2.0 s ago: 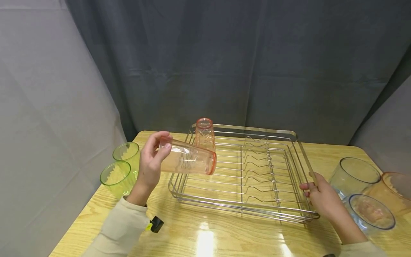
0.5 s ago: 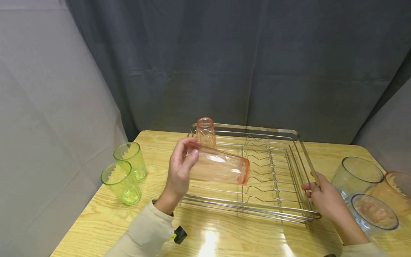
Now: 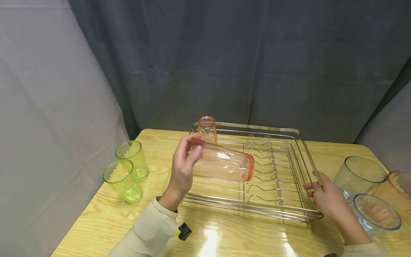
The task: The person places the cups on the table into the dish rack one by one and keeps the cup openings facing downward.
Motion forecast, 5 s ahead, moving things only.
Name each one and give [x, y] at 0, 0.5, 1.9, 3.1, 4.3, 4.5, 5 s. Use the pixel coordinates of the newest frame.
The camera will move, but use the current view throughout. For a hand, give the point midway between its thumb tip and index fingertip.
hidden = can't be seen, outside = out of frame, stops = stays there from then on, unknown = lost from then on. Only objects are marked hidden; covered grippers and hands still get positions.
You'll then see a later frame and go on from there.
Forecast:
pink translucent cup: [222, 163] [223, 165] [232, 168] [231, 168] [251, 157] [251, 155] [246, 155]
left hand: [207, 142] [208, 143] [213, 146] [206, 146] [186, 159] [186, 159] [186, 155]
right hand: [318, 173] [318, 173] [265, 167] [255, 168] [274, 157] [272, 153] [261, 150]

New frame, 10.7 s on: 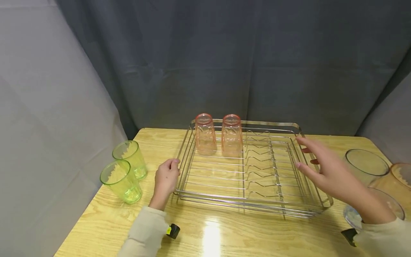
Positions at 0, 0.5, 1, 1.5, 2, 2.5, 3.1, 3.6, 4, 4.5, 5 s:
left hand: [185, 160] [185, 160] [185, 160] [185, 160] [186, 160] [165, 150] [124, 156] [122, 159] [131, 161] [131, 161] [134, 164]
right hand: [298, 150] [302, 154] [312, 158] [318, 164] stops

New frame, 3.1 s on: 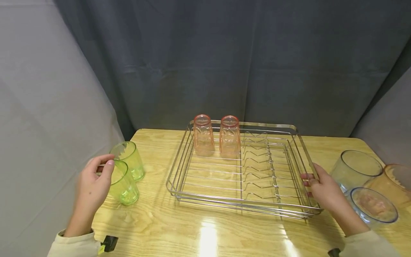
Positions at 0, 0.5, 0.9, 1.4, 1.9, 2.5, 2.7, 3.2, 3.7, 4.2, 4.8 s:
green translucent cup: [122, 183] [122, 183] [122, 183] [125, 184] [127, 186] [128, 189] [127, 190] [130, 193] [131, 192] [129, 189] [132, 172]
left hand: [122, 156] [119, 160] [129, 161] [128, 162] [132, 165] [135, 168] [138, 168] [135, 170] [134, 168] [131, 163] [128, 151]

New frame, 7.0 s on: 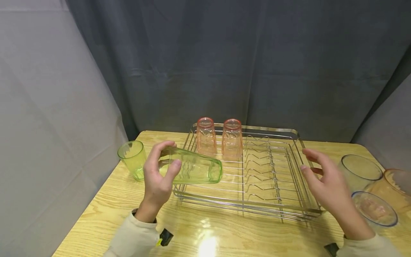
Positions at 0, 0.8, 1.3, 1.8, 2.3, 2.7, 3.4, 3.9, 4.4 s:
green translucent cup: [191, 167] [219, 170] [226, 173] [227, 173] [240, 168] [245, 163] [235, 164] [225, 159] hidden
left hand: [184, 151] [208, 152] [213, 155] [209, 155] [188, 149] [185, 158] stops
right hand: [305, 156] [259, 170] [249, 174] [252, 176] [263, 170] [269, 166] [259, 161] [240, 153] unknown

